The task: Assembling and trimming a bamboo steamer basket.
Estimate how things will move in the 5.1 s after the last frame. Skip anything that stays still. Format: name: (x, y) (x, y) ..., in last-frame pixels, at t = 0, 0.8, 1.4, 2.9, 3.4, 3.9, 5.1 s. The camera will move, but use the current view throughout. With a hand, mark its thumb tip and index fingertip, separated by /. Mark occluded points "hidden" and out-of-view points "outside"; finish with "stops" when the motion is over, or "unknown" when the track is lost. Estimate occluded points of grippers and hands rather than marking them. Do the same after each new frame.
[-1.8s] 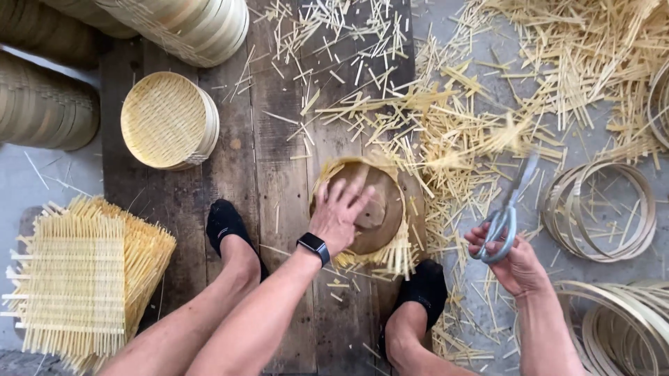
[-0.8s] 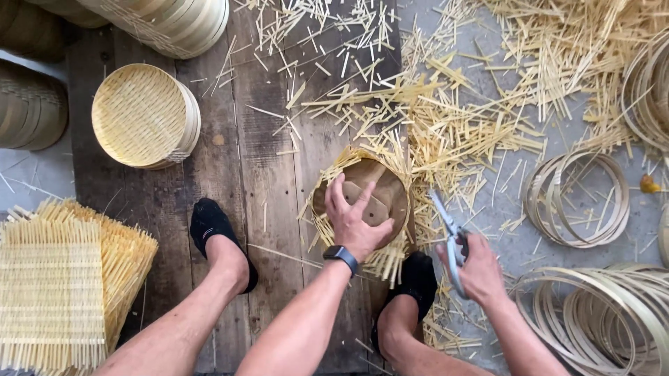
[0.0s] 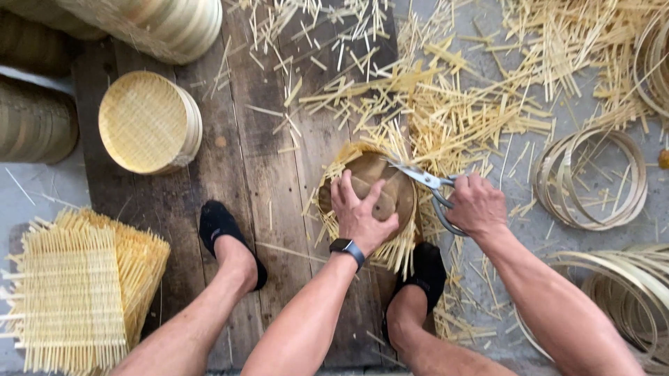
large metal scissors: (434, 186) (430, 179) (442, 183) (419, 174) (433, 180) (437, 181) (429, 186)
round wooden mold with handle: (369, 195) (373, 201) (366, 200) (363, 197) (365, 202) (362, 200) (363, 208)
left hand: (394, 218)/(382, 186) (390, 209)/(348, 172) (374, 217)/(361, 165) (391, 214)/(365, 185) (388, 229)/(375, 198) (390, 220)/(356, 173) (368, 226)/(368, 174)
right hand: (457, 195)/(464, 189) (447, 190)/(461, 178) (458, 188)/(474, 187) (442, 180)/(450, 172) (459, 185)/(466, 181) (447, 190)/(470, 182) (456, 202)/(465, 188)

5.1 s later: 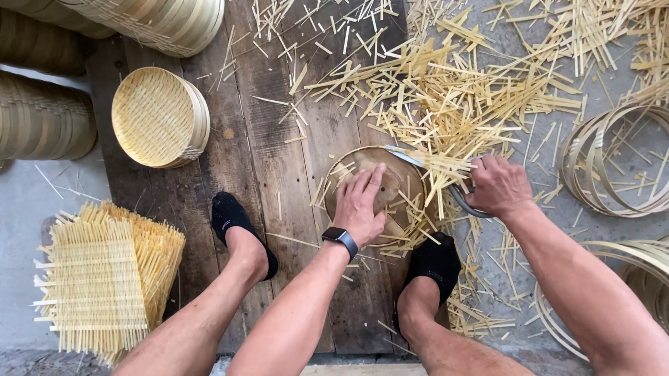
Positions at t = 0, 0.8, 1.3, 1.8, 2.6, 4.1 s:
large metal scissors: (444, 172) (443, 171) (454, 164) (513, 237) (499, 168) (499, 168)
round wooden mold with handle: (374, 195) (374, 197) (375, 202) (379, 208) (386, 221) (394, 190)
round woven bamboo basket: (374, 197) (373, 199) (374, 203) (380, 208) (387, 219) (392, 192)
left hand: (379, 214)/(378, 160) (365, 220)/(399, 189) (367, 232)/(405, 210) (399, 240)/(398, 198) (391, 166)/(385, 168) (368, 226)/(372, 222)
right hand: (473, 189)/(482, 174) (476, 176)/(477, 166) (474, 176)/(487, 179) (528, 254)/(537, 246) (430, 203)/(439, 192) (428, 213)/(426, 215)

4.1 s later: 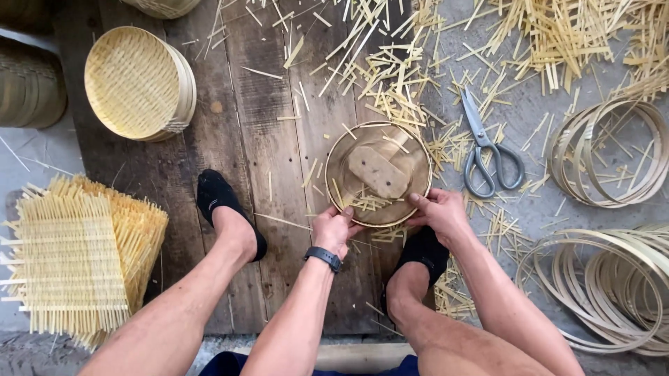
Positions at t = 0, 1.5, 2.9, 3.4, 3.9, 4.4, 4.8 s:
round wooden mold with handle: (377, 173) (445, 189) (368, 179) (389, 187) (378, 179) (364, 172) hidden
round woven bamboo basket: (377, 174) (337, 175) (151, 85) stops
woven bamboo mat: (69, 263) (69, 263) (69, 263) (64, 285) (61, 271) outside (320, 154)
left hand: (351, 209)/(355, 205) (375, 209)/(371, 186) (211, 143)/(205, 128) (155, 266)/(107, 259) (133, 280)/(79, 254) (204, 256)/(204, 238) (300, 222)/(314, 200)
right hand: (411, 197)/(409, 199) (468, 200)/(464, 189) (388, 182)/(386, 155) (426, 200)/(423, 188) (408, 209)/(404, 213) (395, 205)/(392, 209) (458, 170)/(415, 169)

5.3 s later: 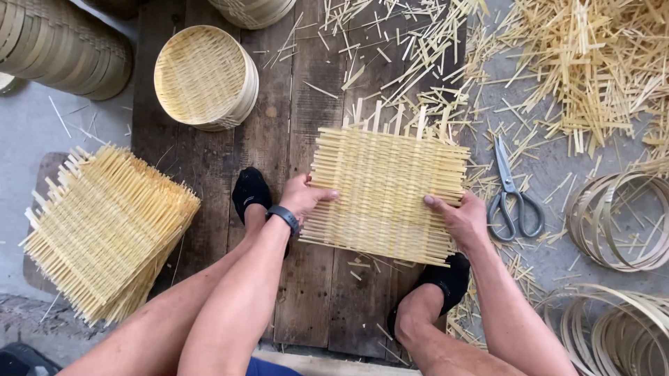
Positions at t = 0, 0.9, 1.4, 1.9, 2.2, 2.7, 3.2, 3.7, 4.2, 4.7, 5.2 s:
woven bamboo mat: (385, 191) (386, 182) (386, 182) (386, 182) (386, 182) (386, 182) (386, 182) (386, 182) (386, 182) (390, 177) (390, 170)
thin bamboo hoop: hidden (653, 227) (458, 175) (406, 177) (391, 169) (386, 187) stops
left hand: (335, 191)/(320, 174) (329, 180)/(287, 153) (370, 126)/(390, 133) (328, 136)/(334, 149) (329, 155)/(336, 153) (337, 178)/(334, 175) (339, 181)/(335, 178) (341, 181)/(336, 177) (370, 160)/(364, 147) (389, 145)/(389, 142) (387, 141)/(389, 134)
right hand: (426, 200)/(432, 194) (626, 240)/(629, 238) (495, 245)/(486, 216) (494, 139)/(472, 138) (449, 168)/(453, 157) (433, 190)/(442, 182) (436, 188)/(444, 181) (438, 188)/(446, 181) (370, 220)/(388, 174) (351, 233)/(362, 189) (361, 223)/(364, 185)

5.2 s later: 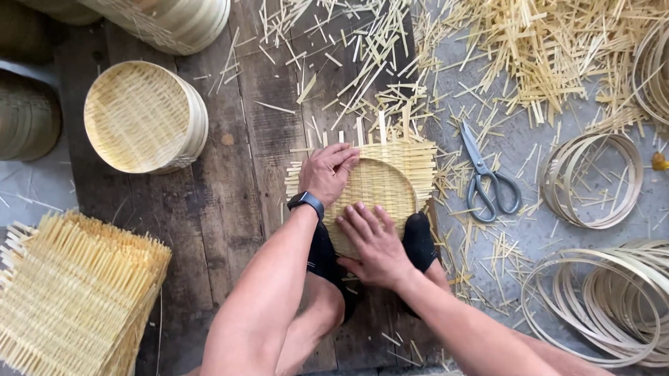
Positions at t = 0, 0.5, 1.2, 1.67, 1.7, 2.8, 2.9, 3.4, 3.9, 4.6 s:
large metal scissors: (482, 172) (482, 172) (482, 172) (479, 172) (477, 174) (442, 186) (434, 182) (432, 180) (436, 180) (450, 181)
round wooden mold with handle: hidden hidden hidden (370, 206) (369, 205) (382, 206) (381, 208) (385, 212) (385, 206) (383, 204)
woven bamboo mat: (366, 190) (367, 205) (385, 179) (372, 209) (370, 209) (381, 210) (380, 211) (384, 215) (382, 209) (380, 206)
thin bamboo hoop: (368, 207) (367, 207) (369, 207) (370, 208) (369, 208) (382, 208) (382, 209) (385, 213) (385, 207) (383, 205)
left hand: (357, 158)/(358, 150) (359, 149)/(358, 156) (386, 211)/(387, 195) (387, 218)/(348, 188) (391, 218)/(346, 183) (389, 222)/(380, 178) (389, 223)/(381, 179) (383, 239)/(403, 191) (407, 227)/(372, 183) (406, 226)/(387, 178)
right hand: (347, 249)/(343, 211) (382, 155)/(379, 161) (540, 203)/(539, 201) (479, 211)/(494, 194) (477, 214)/(491, 198) (464, 196)/(476, 191) (447, 191)/(470, 182) (454, 185)/(468, 181) (454, 190)/(468, 178) (469, 186)/(479, 182)

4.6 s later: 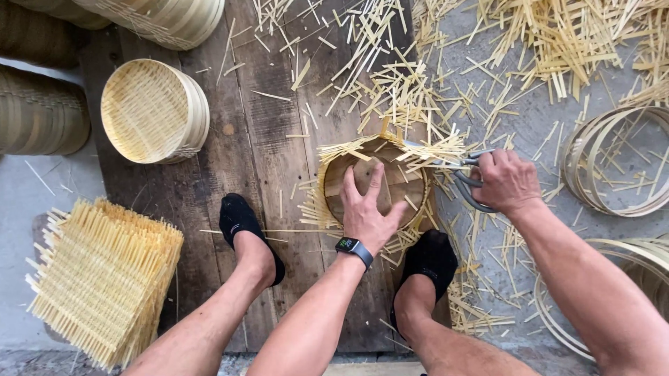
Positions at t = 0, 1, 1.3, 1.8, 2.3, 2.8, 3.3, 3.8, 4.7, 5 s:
large metal scissors: (456, 166) (437, 165) (447, 171) (439, 167) (437, 168) (436, 171) (434, 170) (435, 170) (519, 148) (513, 148)
round wooden mold with handle: (375, 188) (382, 196) (382, 197) (379, 196) (380, 198) (375, 201) (374, 204) (370, 201) (385, 207) (385, 207)
woven bamboo mat: (373, 190) (379, 196) (379, 198) (377, 197) (379, 201) (374, 204) (375, 206) (371, 205) (371, 209) (389, 212)
thin bamboo hoop: (375, 189) (380, 195) (379, 197) (377, 196) (379, 200) (374, 203) (375, 206) (371, 204) (371, 208) (389, 211)
left hand: (400, 210)/(378, 161) (375, 215)/(390, 166) (366, 217)/(391, 175) (404, 218)/(390, 187) (393, 234)/(395, 205) (393, 235)/(385, 225) (387, 228)/(391, 173) (381, 219)/(376, 169) (338, 168)/(332, 163) (384, 156)/(378, 158)
right hand: (476, 171)/(488, 167) (463, 177)/(470, 168) (465, 174)/(480, 178) (450, 180)/(468, 165) (453, 176)/(473, 162) (457, 181)/(470, 174) (460, 182)/(469, 171) (464, 183)/(469, 174) (488, 184)/(526, 172) (431, 194)/(435, 186)

